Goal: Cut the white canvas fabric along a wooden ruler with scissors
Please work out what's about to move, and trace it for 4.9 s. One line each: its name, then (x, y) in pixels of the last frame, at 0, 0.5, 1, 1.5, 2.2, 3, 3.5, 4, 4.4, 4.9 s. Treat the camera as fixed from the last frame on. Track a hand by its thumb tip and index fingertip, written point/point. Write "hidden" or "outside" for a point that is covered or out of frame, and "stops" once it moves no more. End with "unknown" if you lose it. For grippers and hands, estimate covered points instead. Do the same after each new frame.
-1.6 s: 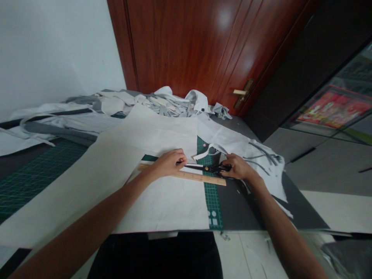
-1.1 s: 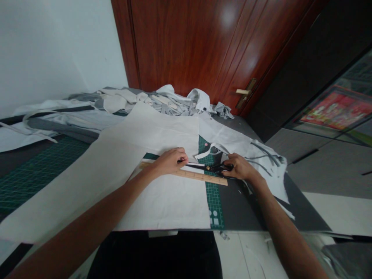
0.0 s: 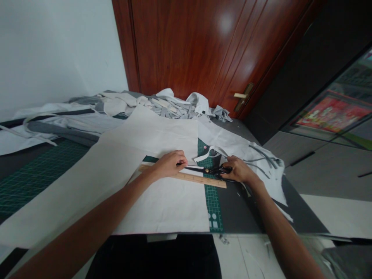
left hand: (186, 163)/(185, 168) (185, 163)/(185, 167) (185, 164)/(183, 168) (177, 165)/(178, 168) (180, 163)/(179, 167) stops

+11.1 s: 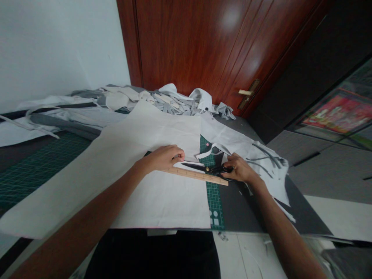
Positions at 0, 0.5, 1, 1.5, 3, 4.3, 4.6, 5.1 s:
left hand: (181, 158)/(181, 162) (181, 158)/(181, 162) (177, 159)/(179, 162) (173, 161)/(174, 164) (174, 161)/(176, 163) (176, 159)/(176, 163) stops

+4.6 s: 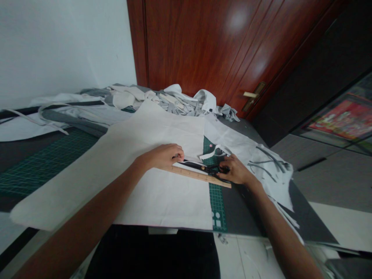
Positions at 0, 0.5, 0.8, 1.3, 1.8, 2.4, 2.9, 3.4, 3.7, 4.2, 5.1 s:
left hand: (180, 158)/(180, 163) (180, 158)/(180, 162) (178, 157)/(179, 161) (177, 157)/(175, 162) (177, 158)/(173, 163) (179, 159)/(172, 163) (178, 160)/(175, 163) (178, 161)/(177, 163) stops

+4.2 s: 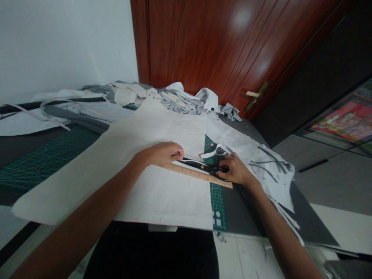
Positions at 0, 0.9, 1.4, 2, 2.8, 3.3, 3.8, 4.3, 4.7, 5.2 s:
left hand: (179, 157)/(179, 161) (181, 158)/(180, 162) (182, 158)/(181, 162) (181, 158)/(180, 162) (173, 158)/(170, 161) (169, 164)/(168, 162) (170, 164)/(168, 162) (171, 163)/(168, 162) (172, 163)/(168, 162) (174, 162)/(170, 161)

